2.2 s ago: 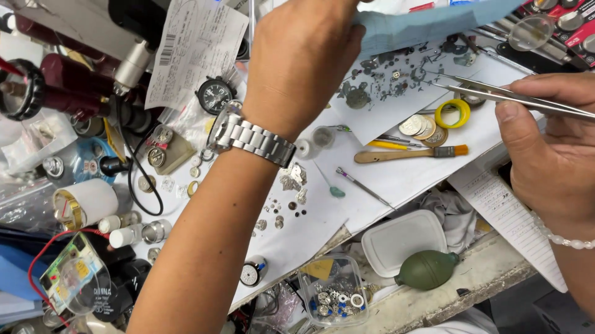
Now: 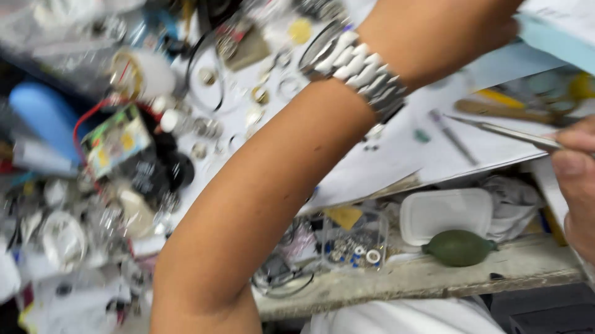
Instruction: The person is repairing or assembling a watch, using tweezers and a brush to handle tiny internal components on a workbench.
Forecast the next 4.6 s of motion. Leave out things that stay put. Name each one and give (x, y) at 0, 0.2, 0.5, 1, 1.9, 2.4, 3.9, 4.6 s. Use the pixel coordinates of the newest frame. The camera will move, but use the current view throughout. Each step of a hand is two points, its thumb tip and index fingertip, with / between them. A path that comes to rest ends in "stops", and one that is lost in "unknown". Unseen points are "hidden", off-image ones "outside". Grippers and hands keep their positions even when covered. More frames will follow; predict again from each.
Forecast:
steel tweezers: (525, 137) (458, 193) (406, 199) (377, 218) (375, 212) (377, 213) (369, 230) (364, 229)
right hand: (573, 154)/(558, 143) (448, 189)/(447, 186) (386, 190)/(392, 183) (366, 210)/(368, 206) (367, 205)/(369, 202) (368, 203)/(369, 202) (362, 230)/(363, 224) (357, 226)/(358, 224)

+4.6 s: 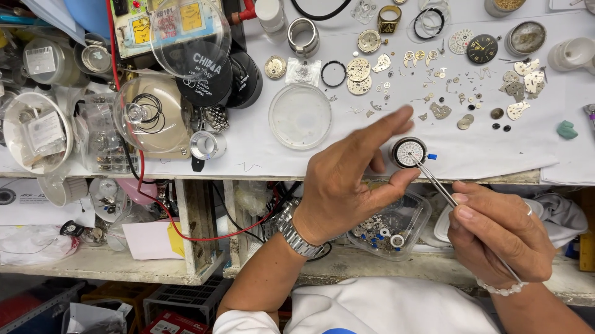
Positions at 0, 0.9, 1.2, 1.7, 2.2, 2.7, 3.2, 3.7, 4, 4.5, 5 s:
steel tweezers: (468, 218) (554, 206) (501, 167) (481, 160) (490, 170) (492, 166) (489, 164) (490, 156) (485, 165) (491, 158) (485, 161)
round watch movement with white day wheel and blue crown: (409, 153) (409, 153) (409, 153) (415, 157) (422, 168) (430, 172) (425, 167) (425, 169) (425, 170) (427, 174) (424, 168)
left hand: (417, 165)/(402, 119) (431, 180)/(395, 129) (419, 175)/(398, 123) (424, 187)/(395, 111) (424, 193)/(394, 104) (440, 186)/(420, 154) (432, 185)/(403, 137) stops
right hand: (456, 213)/(462, 211) (594, 250)/(576, 202) (454, 171)/(472, 156) (444, 160)/(449, 159) (454, 170)/(455, 172) (450, 173)/(458, 161) (446, 170)/(456, 160) (444, 169)/(456, 163) (459, 169)/(450, 167) (456, 171)/(453, 160) (451, 168)/(450, 160)

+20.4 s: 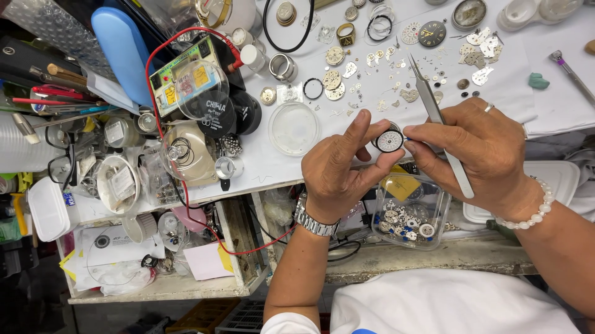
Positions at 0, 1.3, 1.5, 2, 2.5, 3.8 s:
round watch movement with white day wheel and blue crown: (390, 141) (383, 132) (383, 130) (383, 130) (380, 133) (386, 136)
left hand: (398, 147)/(362, 117) (391, 137)/(356, 100) (391, 136)/(355, 99) (394, 137)/(359, 99) (396, 136)/(369, 101) (396, 145)/(369, 130)

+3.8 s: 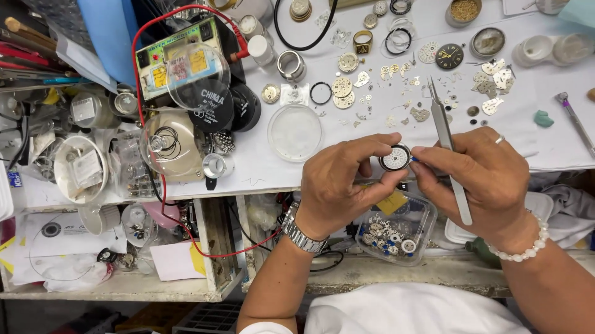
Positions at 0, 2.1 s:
steel tweezers: (449, 150) (460, 145)
round watch movement with white day wheel and blue crown: (395, 158) (395, 144)
left hand: (404, 168)/(380, 150) outside
right hand: (418, 162)/(419, 150) (428, 153)/(429, 142)

